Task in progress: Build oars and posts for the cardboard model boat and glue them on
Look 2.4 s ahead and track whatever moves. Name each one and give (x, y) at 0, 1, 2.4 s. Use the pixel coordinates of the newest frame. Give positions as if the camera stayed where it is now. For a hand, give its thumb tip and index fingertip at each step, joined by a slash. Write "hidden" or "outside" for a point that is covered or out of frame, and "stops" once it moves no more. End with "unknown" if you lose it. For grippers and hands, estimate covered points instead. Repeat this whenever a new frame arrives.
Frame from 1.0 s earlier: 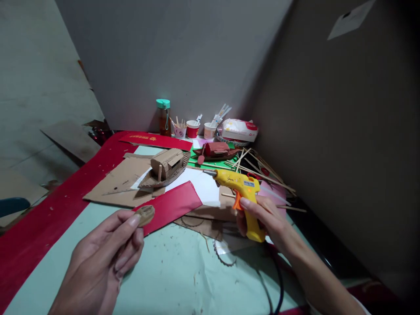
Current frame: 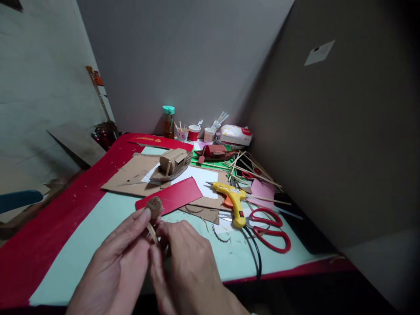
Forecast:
short wooden stick: (152, 233) (179, 242) (195, 234)
oval cardboard oar blade: (144, 205) (170, 239) (166, 244)
right hand: (158, 249)/(152, 240) (190, 236)/(194, 241) (183, 244)/(192, 213)

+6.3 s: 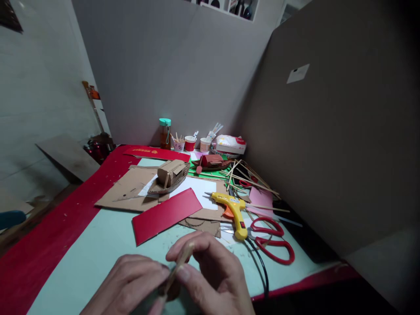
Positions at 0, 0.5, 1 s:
short wooden stick: (171, 279) (166, 187) (167, 183)
right hand: (176, 266)/(181, 260) (171, 192)/(172, 196) (173, 188)/(175, 184)

